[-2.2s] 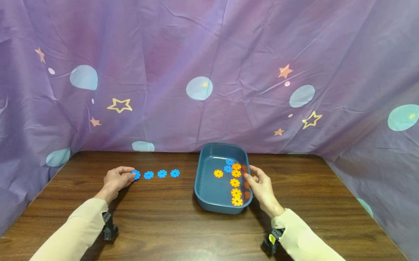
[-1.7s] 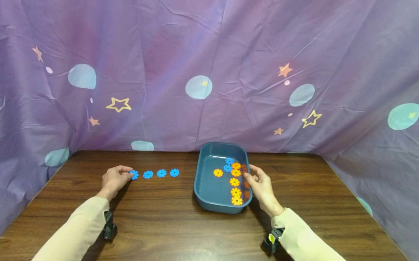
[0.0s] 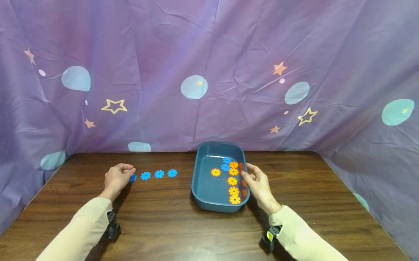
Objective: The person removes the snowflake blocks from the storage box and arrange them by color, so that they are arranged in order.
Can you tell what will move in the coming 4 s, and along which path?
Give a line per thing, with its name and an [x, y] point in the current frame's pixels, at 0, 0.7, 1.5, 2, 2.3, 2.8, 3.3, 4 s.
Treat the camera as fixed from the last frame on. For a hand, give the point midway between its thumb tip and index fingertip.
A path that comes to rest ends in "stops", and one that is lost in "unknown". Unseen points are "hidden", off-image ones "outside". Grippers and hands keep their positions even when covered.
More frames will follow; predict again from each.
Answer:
left hand: [142, 168] [197, 153] [233, 160] [233, 163] [233, 164] stops

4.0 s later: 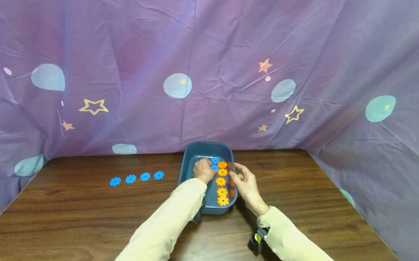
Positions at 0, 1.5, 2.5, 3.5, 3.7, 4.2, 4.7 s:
blue snowflake block: [214, 167] [218, 170] [219, 164] [187, 155] [174, 154] [141, 162] [117, 171]
left hand: [220, 167] [222, 168] [223, 162] [192, 152] [179, 153] [147, 160] [126, 168]

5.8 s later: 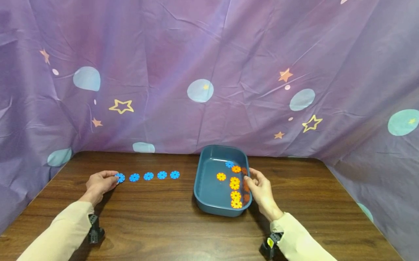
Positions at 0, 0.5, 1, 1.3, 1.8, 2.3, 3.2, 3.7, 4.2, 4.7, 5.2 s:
left hand: [126, 175] [126, 175] [126, 177] [126, 177] [126, 177] [126, 176] [206, 150] [232, 149] [236, 151] [237, 150] [234, 158]

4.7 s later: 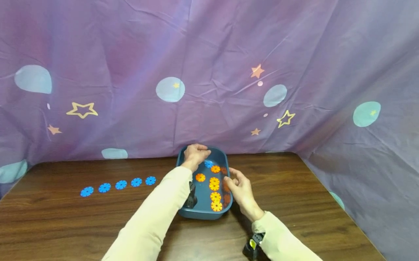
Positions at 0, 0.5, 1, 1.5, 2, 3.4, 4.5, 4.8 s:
blue snowflake block: [209, 164] [209, 164] [208, 165] [208, 164] [209, 165] [202, 150] [136, 165] [112, 173]
left hand: [215, 150] [212, 158] [212, 161] [214, 163] [214, 163] [208, 146] [145, 161] [123, 168]

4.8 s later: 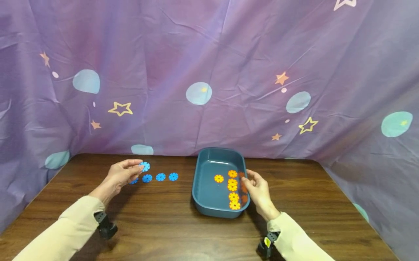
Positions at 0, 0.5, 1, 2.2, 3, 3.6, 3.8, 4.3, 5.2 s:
blue snowflake block: [144, 167] [113, 176] [104, 180] [102, 183] stops
left hand: [151, 163] [122, 172] [115, 177] [108, 180] [114, 173] [193, 170] [216, 180] [235, 195] [239, 202]

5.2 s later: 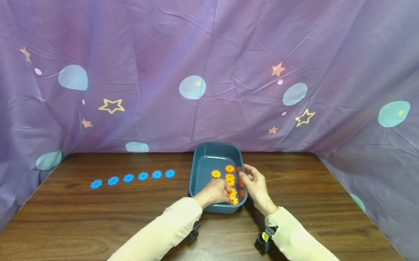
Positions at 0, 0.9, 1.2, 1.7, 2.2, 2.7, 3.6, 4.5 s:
orange snowflake block: [234, 200] [234, 199] [234, 197] [232, 179] [199, 169] [176, 178] [170, 187] [170, 188]
left hand: [237, 197] [238, 197] [238, 193] [237, 175] [203, 165] [181, 174] [176, 185] [175, 186]

